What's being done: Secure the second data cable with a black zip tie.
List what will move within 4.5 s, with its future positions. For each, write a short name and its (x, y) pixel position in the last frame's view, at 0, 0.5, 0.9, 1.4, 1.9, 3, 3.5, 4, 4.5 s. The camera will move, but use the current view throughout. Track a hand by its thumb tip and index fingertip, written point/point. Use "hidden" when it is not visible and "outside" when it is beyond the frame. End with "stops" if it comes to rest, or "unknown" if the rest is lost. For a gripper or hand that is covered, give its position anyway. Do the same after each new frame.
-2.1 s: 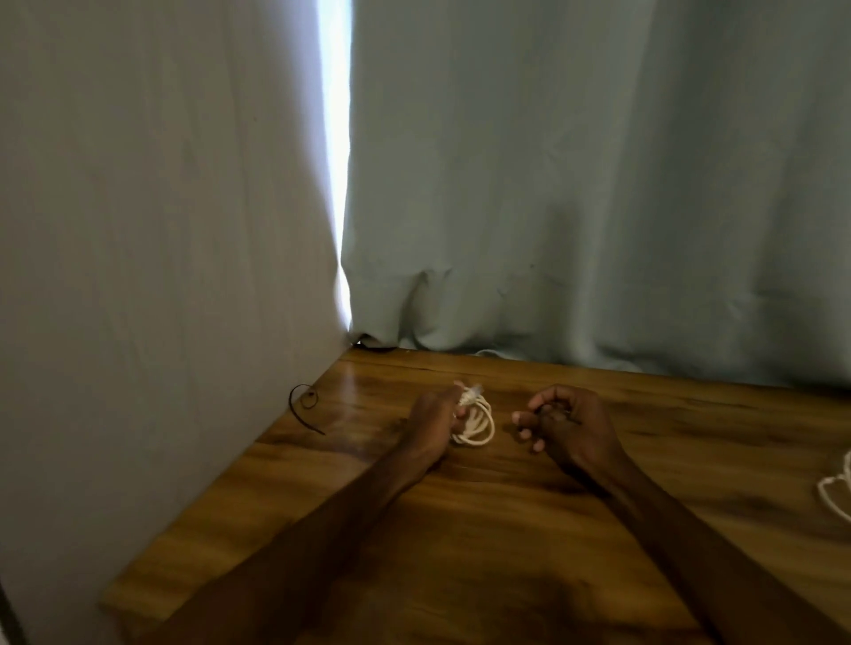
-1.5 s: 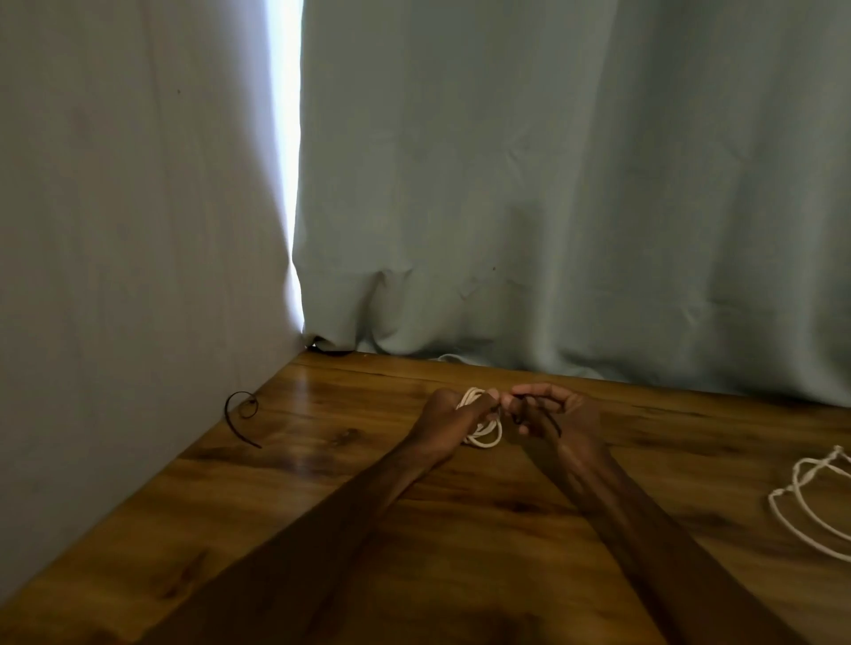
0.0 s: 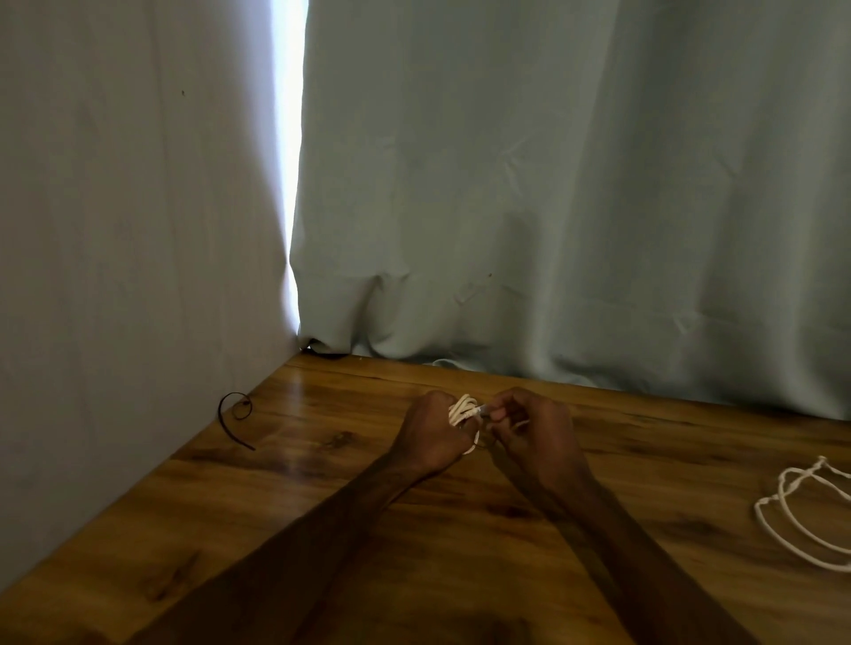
coiled white data cable: (465, 416) (468, 416) (453, 408) (471, 413) (480, 413) (480, 408) (447, 397) (459, 431) (511, 462)
black zip tie: (489, 419) (493, 414) (464, 431) (469, 448) (474, 457) (466, 444) (443, 418) (479, 387) (520, 382)
left hand: (480, 419)/(464, 428) (489, 402)/(475, 421) (438, 382)/(459, 409) (454, 390)/(457, 393) (470, 400)/(470, 400) (470, 385)/(476, 404) (424, 369)/(430, 387) (452, 388)/(452, 411) (511, 414)/(510, 443)
right hand: (493, 425)/(485, 415) (496, 402)/(488, 411) (468, 424)/(460, 421) (470, 439)/(470, 449) (472, 434)/(469, 432) (468, 424)/(482, 409) (466, 419)/(455, 414) (486, 387)/(476, 379) (513, 386)/(510, 387)

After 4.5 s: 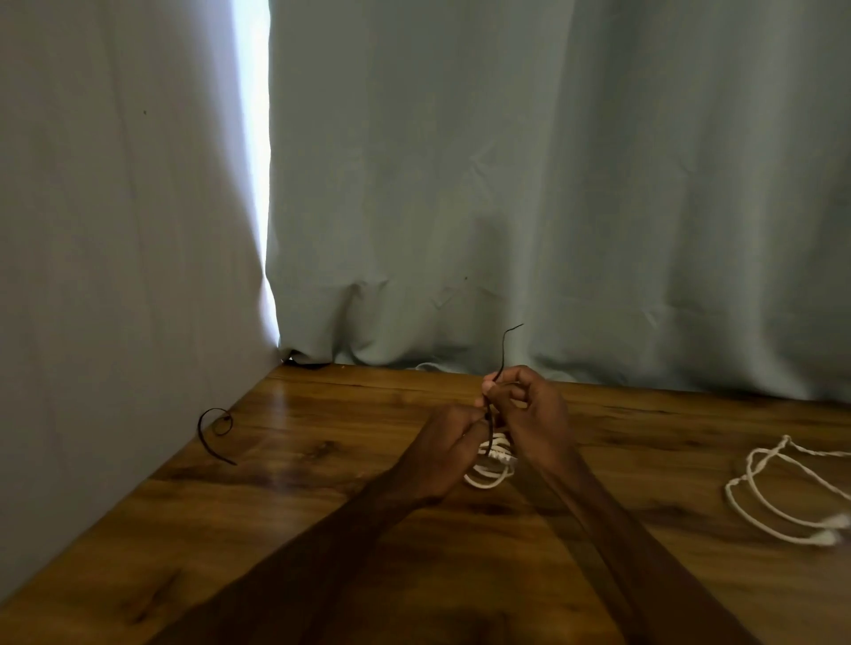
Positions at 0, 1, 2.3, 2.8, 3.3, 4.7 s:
coiled white data cable: (491, 460) (476, 453) (474, 444) (461, 437) (461, 429) (442, 419)
black zip tie: (496, 382) (469, 410) (465, 412) (451, 414) (444, 412) (432, 424)
left hand: (488, 414)/(489, 441) (466, 402)/(471, 437) (457, 396)/(461, 433) (435, 394)/(450, 425) (429, 389)/(444, 413) (421, 394)/(429, 419)
right hand: (489, 386)/(486, 386) (487, 413)/(479, 381) (481, 419)/(465, 414) (455, 466)/(445, 415) (449, 446)/(445, 405) (428, 465)/(421, 462)

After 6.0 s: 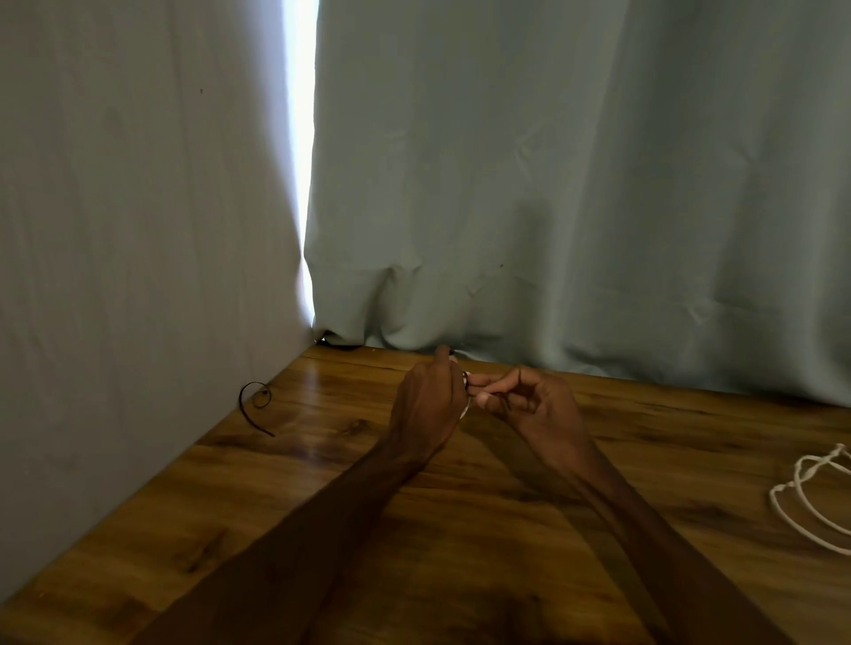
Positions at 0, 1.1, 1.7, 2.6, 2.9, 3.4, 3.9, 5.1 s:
coiled white data cable: (467, 402) (466, 415) (490, 442) (529, 449) (528, 454) (478, 399) (476, 396) (498, 430)
black zip tie: (467, 383) (464, 398) (489, 405) (529, 416) (522, 427) (463, 392) (464, 396) (497, 400)
left hand: (450, 355)/(452, 362) (449, 374)/(445, 382) (482, 382)/(479, 409) (517, 401)/(516, 412) (518, 401)/(518, 406) (443, 362)/(449, 378) (444, 368)/(453, 386) (493, 374)/(505, 395)
right hand: (480, 402)/(486, 398) (474, 407)/(476, 405) (492, 393)/(496, 392) (525, 422)/(514, 422) (520, 417)/(513, 427) (466, 417)/(460, 427) (471, 417)/(471, 438) (504, 382)/(507, 377)

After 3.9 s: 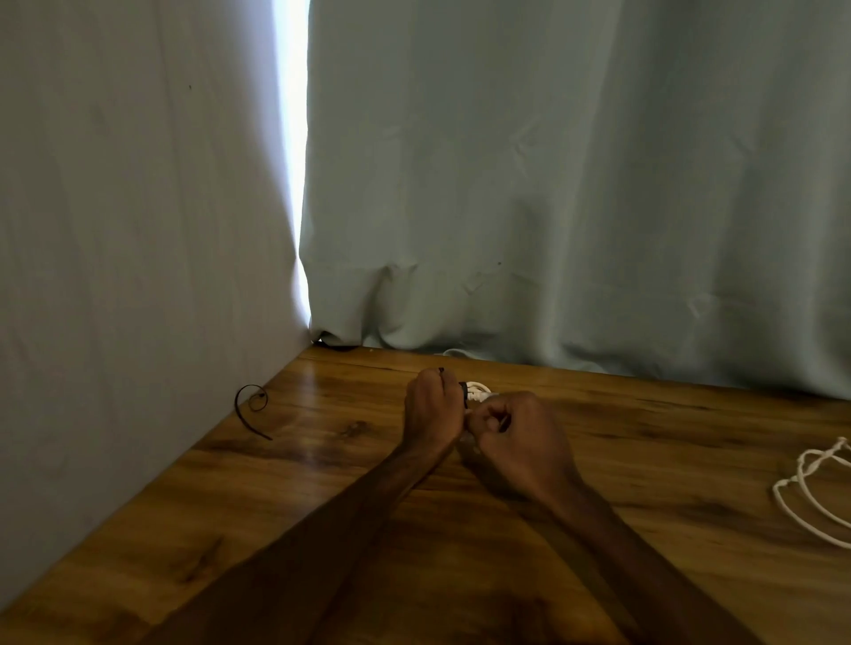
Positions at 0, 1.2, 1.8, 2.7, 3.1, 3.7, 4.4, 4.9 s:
coiled white data cable: (476, 395) (499, 429) (499, 434) (497, 436) (500, 437) (497, 433) stops
black zip tie: (464, 395) (498, 399) (503, 411) (502, 406) (502, 405) (504, 405) (496, 406) (506, 398)
left hand: (443, 367)/(452, 386) (493, 372)/(505, 394) (503, 388)/(510, 413) (498, 384)/(498, 397) (498, 381)/(503, 393) (503, 382)/(504, 394) (494, 384)/(498, 392) (510, 396)/(503, 398)
right hand: (472, 417)/(472, 438) (505, 381)/(508, 375) (514, 394)/(508, 388) (508, 386)/(514, 386) (510, 389)/(508, 382) (514, 390)/(512, 385) (509, 395)/(507, 383) (521, 396)/(510, 387)

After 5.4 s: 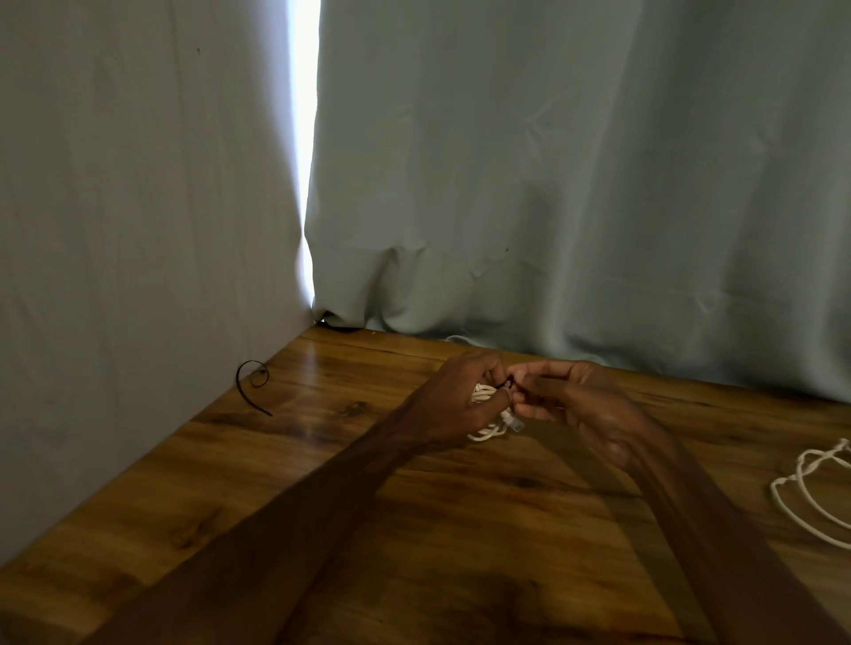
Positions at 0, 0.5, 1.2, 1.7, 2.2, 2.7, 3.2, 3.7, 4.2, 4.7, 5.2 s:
coiled white data cable: (491, 416) (491, 419) (500, 435) (505, 423) (505, 423) (507, 424) (503, 418) (500, 414) (504, 418) stops
left hand: (509, 388)/(502, 387) (507, 389)/(502, 392) (508, 396)/(508, 407) (511, 388)/(500, 414) (500, 388)/(497, 413) (517, 395)/(504, 417) (510, 388)/(509, 401) (507, 385)/(505, 398) (513, 390)/(503, 409) stops
right hand: (520, 382)/(509, 377) (517, 388)/(514, 378) (534, 373)/(528, 373) (523, 387)/(524, 371) (523, 379)/(517, 379) (533, 377)/(527, 373) stops

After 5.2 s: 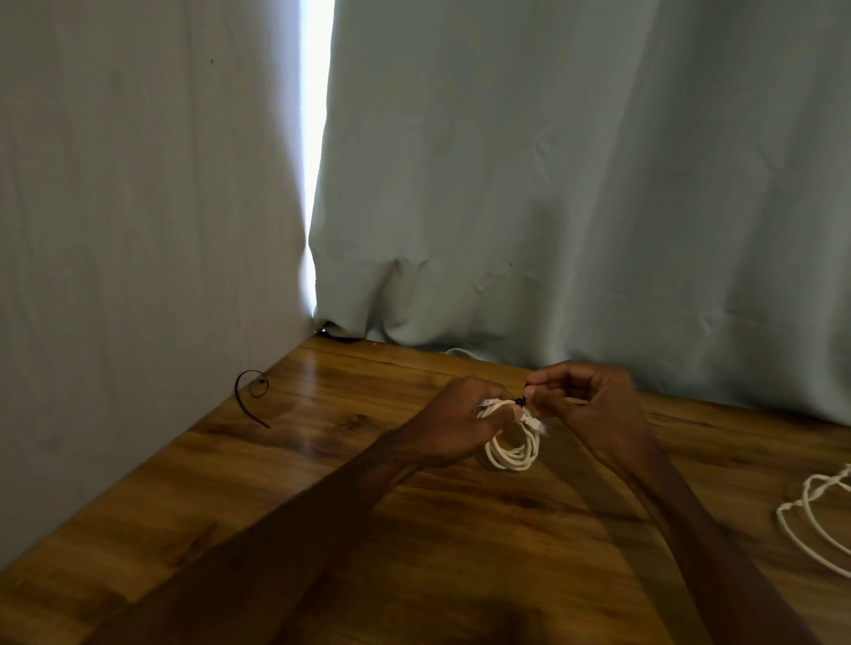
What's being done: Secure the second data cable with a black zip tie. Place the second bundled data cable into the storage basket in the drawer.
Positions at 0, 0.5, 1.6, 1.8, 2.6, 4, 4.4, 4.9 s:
coiled white data cable: (511, 436) (505, 434) (501, 431) (500, 429) (498, 430) (758, 589) outside hidden
black zip tie: (521, 402) (519, 401) (513, 399) (512, 396) (510, 401) (762, 544) outside hidden
left hand: (520, 403)/(512, 424) (520, 403)/(520, 416) (515, 402)/(514, 413) (514, 400)/(513, 411) (512, 403)/(509, 415) (710, 556)/(699, 554) outside outside
right hand: (529, 397)/(530, 383) (530, 399)/(529, 386) (522, 402)/(525, 390) (521, 401)/(525, 389) (518, 397)/(520, 388) (786, 595)/(783, 601) outside unknown

